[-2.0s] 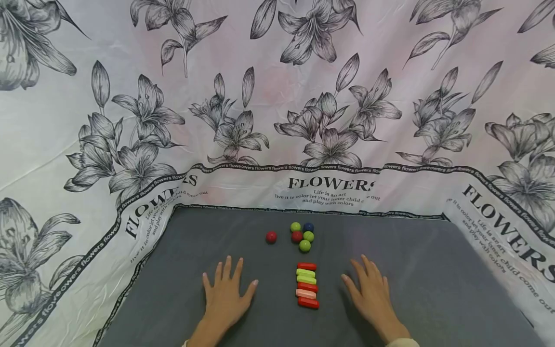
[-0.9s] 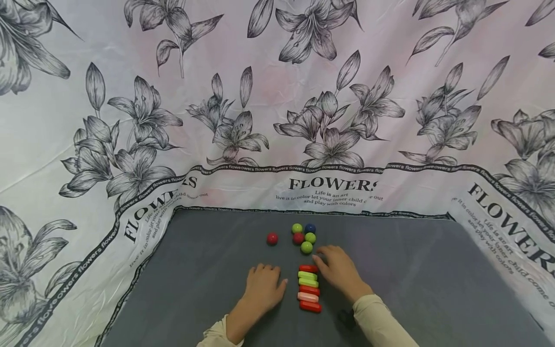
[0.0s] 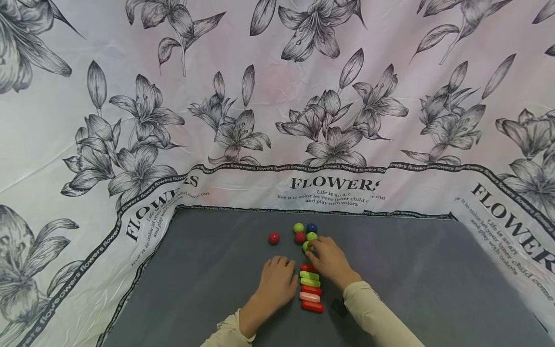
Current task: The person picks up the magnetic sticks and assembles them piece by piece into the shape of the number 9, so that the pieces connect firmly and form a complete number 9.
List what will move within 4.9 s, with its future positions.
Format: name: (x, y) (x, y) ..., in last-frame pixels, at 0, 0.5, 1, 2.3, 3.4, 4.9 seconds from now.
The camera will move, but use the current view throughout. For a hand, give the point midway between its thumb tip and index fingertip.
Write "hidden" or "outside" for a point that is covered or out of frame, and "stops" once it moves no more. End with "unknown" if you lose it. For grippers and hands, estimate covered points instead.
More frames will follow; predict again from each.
green magnetic ball: (307, 247) (306, 246) (304, 247) (320, 255) (331, 258) (325, 264)
left hand: (300, 268) (306, 270) (308, 274) (312, 270) (309, 263) (309, 263)
right hand: (311, 250) (309, 248) (305, 247) (318, 255) (329, 257) (322, 266)

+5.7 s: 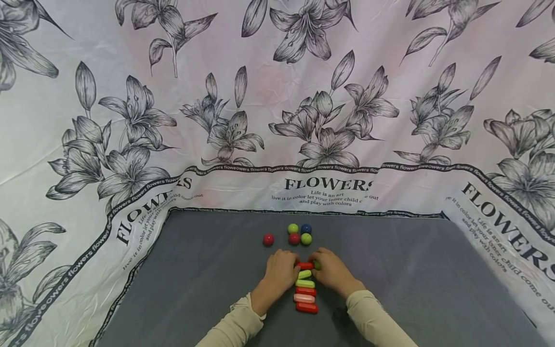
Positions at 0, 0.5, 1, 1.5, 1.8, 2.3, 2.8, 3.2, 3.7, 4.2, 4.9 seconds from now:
left hand: (302, 264) (302, 264) (302, 265) (301, 259) (291, 246) (279, 235) (277, 238) (277, 241) (278, 246) (286, 253) (293, 258)

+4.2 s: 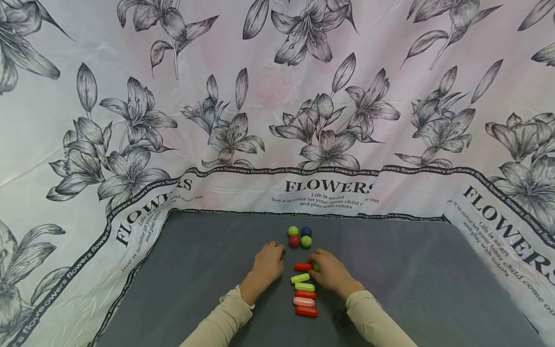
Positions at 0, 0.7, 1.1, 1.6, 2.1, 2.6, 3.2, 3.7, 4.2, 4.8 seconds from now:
left hand: (286, 255) (293, 260) (296, 261) (297, 262) (299, 263) (299, 265) (302, 261) (305, 261) (309, 267) (308, 272)

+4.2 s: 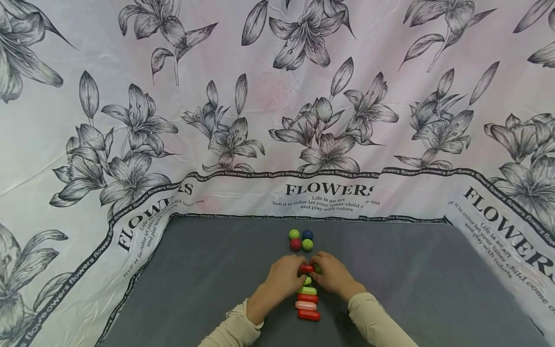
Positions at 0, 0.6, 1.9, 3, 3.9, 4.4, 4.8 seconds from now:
lime green magnetic stick: (307, 280) (307, 280) (303, 281) (292, 283) (288, 279) stops
left hand: (310, 270) (310, 275) (307, 280) (299, 280) (293, 276) stops

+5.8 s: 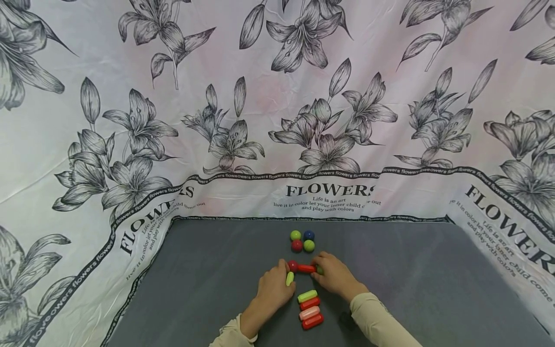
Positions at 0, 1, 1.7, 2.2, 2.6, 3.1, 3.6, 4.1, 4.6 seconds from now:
right hand: (315, 270) (311, 252) (308, 249) (309, 249) (309, 251) stops

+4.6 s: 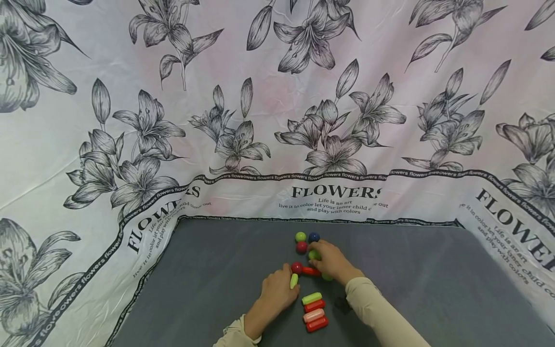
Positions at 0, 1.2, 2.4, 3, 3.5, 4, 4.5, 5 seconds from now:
green magnetic ball: (314, 254) (307, 267) (301, 295) (300, 301) stops
right hand: (313, 256) (305, 265) (298, 291) (297, 296) (294, 301) stops

